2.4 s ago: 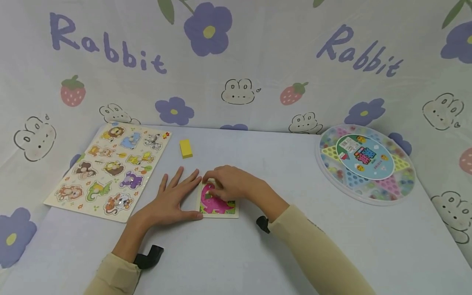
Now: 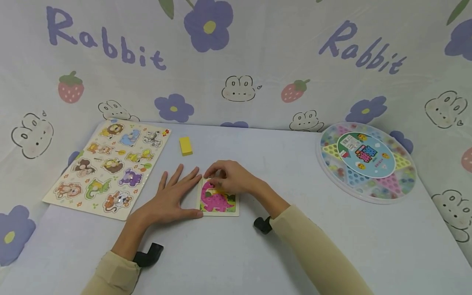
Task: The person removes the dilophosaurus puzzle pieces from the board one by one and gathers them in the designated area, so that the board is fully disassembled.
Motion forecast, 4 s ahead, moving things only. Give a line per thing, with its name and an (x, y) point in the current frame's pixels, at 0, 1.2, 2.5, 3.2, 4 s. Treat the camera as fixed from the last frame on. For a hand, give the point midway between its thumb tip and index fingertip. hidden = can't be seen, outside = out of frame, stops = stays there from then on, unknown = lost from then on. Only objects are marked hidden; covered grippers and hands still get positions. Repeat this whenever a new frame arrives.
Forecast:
jigsaw piece with pink dinosaur head: (209, 185) (221, 182) (256, 186) stops
right hand: (215, 177) (226, 173) (258, 179) (254, 176) (258, 182)

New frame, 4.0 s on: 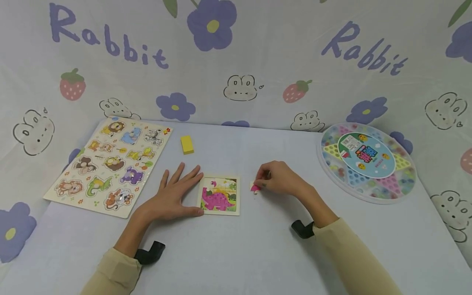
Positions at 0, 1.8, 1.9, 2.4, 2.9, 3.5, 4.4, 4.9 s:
cream jigsaw piece with pink tab: (220, 184) (220, 184) (220, 184) (220, 182) (219, 182) (220, 180) (268, 185) (273, 187)
right hand: (259, 181) (222, 183) (222, 183) (222, 183) (224, 177) (227, 174) (270, 177) (275, 181)

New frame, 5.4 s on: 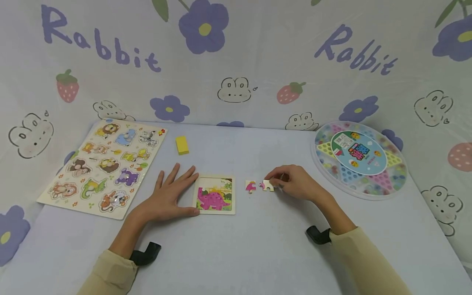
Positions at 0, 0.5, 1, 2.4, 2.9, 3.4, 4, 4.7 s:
right hand: (270, 179) (270, 179) (256, 176) (229, 186) (229, 185) (229, 186) (230, 178) (233, 176)

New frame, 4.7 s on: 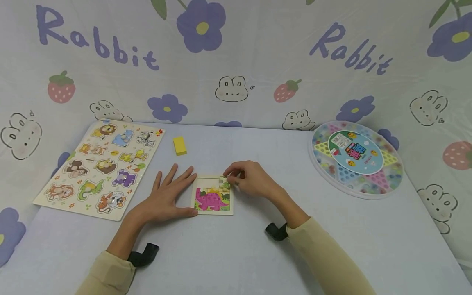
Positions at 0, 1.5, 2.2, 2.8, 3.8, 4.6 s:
jigsaw corner piece with green foliage: (224, 183) (283, 187) (284, 188) hidden (284, 188) (284, 188)
right hand: (231, 176) (285, 180) (285, 181) (263, 179) (214, 186) (217, 187)

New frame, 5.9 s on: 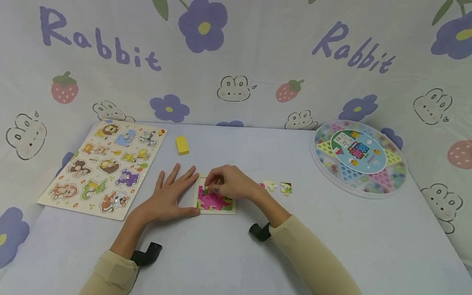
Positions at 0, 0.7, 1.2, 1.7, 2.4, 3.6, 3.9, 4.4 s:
magenta and green jigsaw piece: (206, 191) (229, 190) (250, 197) (251, 199) (251, 199) stops
right hand: (216, 184) (237, 182) (255, 190) (257, 192) (256, 192) (225, 186) stops

